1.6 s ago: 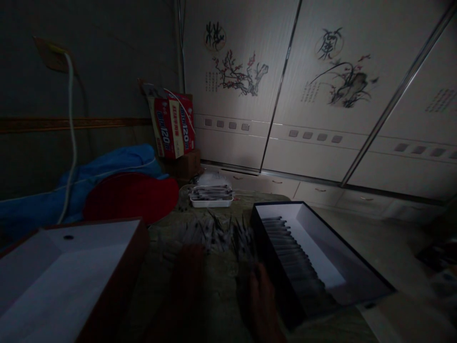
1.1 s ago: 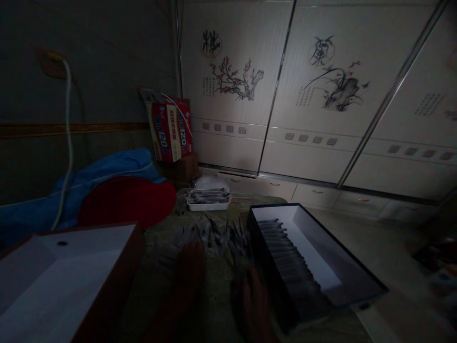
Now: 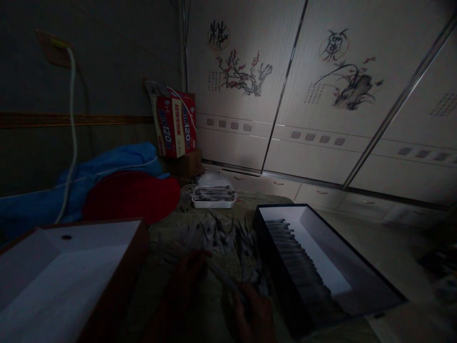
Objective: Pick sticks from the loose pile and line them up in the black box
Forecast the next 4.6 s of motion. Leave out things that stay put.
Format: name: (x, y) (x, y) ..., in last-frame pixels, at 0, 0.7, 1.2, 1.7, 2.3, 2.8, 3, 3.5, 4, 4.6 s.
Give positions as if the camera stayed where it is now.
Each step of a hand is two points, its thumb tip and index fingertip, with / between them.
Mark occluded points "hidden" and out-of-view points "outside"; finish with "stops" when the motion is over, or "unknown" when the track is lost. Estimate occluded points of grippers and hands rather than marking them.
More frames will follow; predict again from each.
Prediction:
translucent pen-like stick: (224, 277) (222, 277) (224, 280) (225, 275) (298, 225) (273, 215) (274, 215) hidden hidden hidden
left hand: (207, 255)/(210, 254) (216, 259)/(219, 260) (216, 259)/(220, 267) (218, 260)/(223, 266) (228, 270)/(231, 283) (226, 271)/(229, 288) (227, 271)/(230, 288) (224, 270)/(227, 283) (174, 257)/(186, 268) (173, 254)/(184, 265)
right hand: (235, 295)/(232, 289) (229, 295)/(226, 295) (230, 300)/(222, 294) (242, 285)/(235, 289) (309, 226)/(303, 227) (276, 219)/(276, 213) (281, 217)/(279, 215) (286, 221)/(275, 218) (218, 277)/(213, 265) (211, 271)/(205, 261)

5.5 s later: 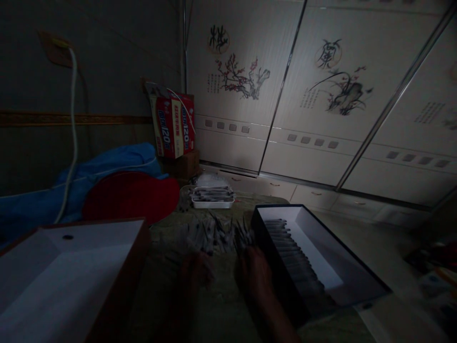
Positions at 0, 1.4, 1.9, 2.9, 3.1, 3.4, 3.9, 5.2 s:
translucent pen-like stick: (203, 264) (202, 260) (202, 257) (217, 263) (217, 264) (218, 264) stops
left hand: (204, 252)/(207, 260) (211, 256)/(210, 260) (208, 255)/(206, 254) (221, 263)/(222, 264) (223, 266)/(223, 266) (224, 265)/(224, 267) stops
right hand: (245, 258)/(243, 259) (240, 286)/(237, 286) (238, 284)/(233, 282) (242, 281)/(238, 277) (242, 281)/(240, 278) (240, 282)/(239, 279) (241, 282)/(238, 279) (241, 289)/(237, 282)

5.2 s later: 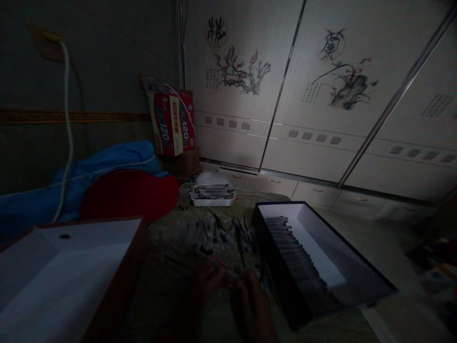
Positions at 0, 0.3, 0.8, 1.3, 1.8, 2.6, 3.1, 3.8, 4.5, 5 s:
translucent pen-like stick: (219, 266) (219, 266) (220, 266) (220, 267) (220, 267) (253, 265) (258, 262) (258, 264) (230, 278) (229, 281)
left hand: (225, 267)/(225, 268) (225, 267)/(225, 268) (227, 268)/(226, 270) (228, 269)/(227, 270) (228, 269)/(227, 271) (226, 264)/(227, 264) (223, 253)/(225, 243) (225, 256)/(224, 251) (210, 253)/(211, 253) (216, 255)/(218, 260)
right hand: (241, 288)/(237, 280) (242, 285)/(239, 277) (241, 286)/(235, 285) (243, 285)/(236, 295) (243, 286)/(235, 291) (253, 280)/(250, 268) (255, 280)/(254, 269) (256, 282)/(256, 269) (240, 293)/(235, 287) (237, 296)/(233, 287)

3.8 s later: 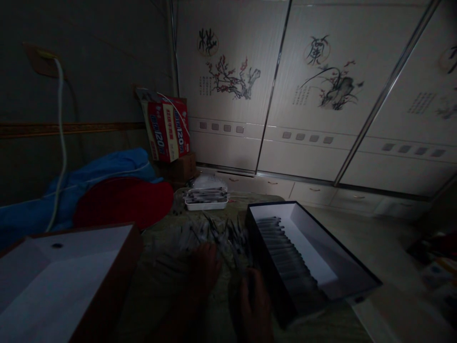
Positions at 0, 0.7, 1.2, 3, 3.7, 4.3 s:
translucent pen-like stick: (249, 265) (220, 280) (219, 283) hidden (269, 218) hidden
left hand: (218, 259)/(217, 254) (200, 256)/(202, 256) (206, 258)/(209, 263) (211, 267)/(218, 275) (213, 265)/(218, 278) (202, 263)/(210, 273)
right hand: (246, 283)/(248, 271) (228, 294)/(225, 288) (226, 298)/(224, 289) unknown

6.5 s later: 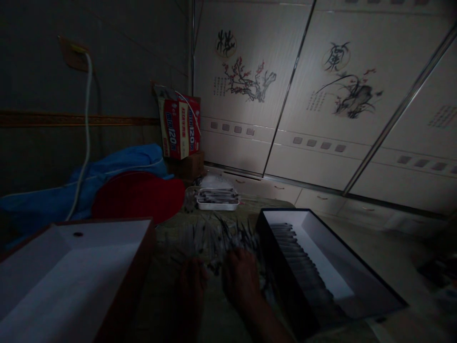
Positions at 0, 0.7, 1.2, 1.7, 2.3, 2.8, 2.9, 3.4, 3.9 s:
translucent pen-like stick: (200, 263) (207, 266) (203, 260) (204, 260) (206, 261) (208, 259) (209, 259) (211, 261) (217, 265)
right hand: (230, 267)/(228, 264) (236, 282)/(234, 279) (243, 266)/(242, 269) (246, 277)/(242, 277) (247, 285)/(245, 286) (257, 307)/(256, 297) unknown

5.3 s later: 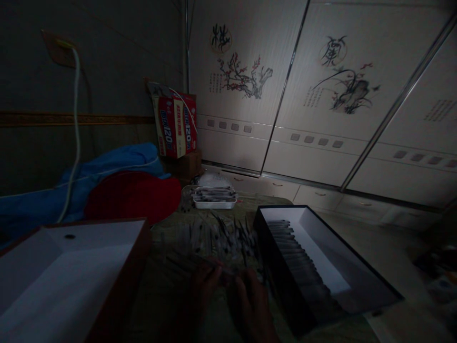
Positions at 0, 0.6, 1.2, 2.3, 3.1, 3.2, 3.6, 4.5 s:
translucent pen-like stick: (218, 267) (219, 268) (219, 268) (219, 268) (220, 270) (221, 272) (275, 257) (266, 250)
left hand: (224, 266)/(222, 267) (223, 268)/(222, 270) (225, 266)/(223, 269) (224, 266)/(223, 269) (223, 268)/(223, 270) (223, 268)/(223, 272) (241, 286)/(243, 282) (237, 277)/(243, 271)
right hand: (238, 280)/(234, 286) (239, 284)/(232, 288) (237, 284)/(232, 280) (237, 284)/(231, 281) (238, 285)/(229, 289) (237, 286)/(231, 281) (268, 278)/(263, 266) (263, 275)/(259, 264)

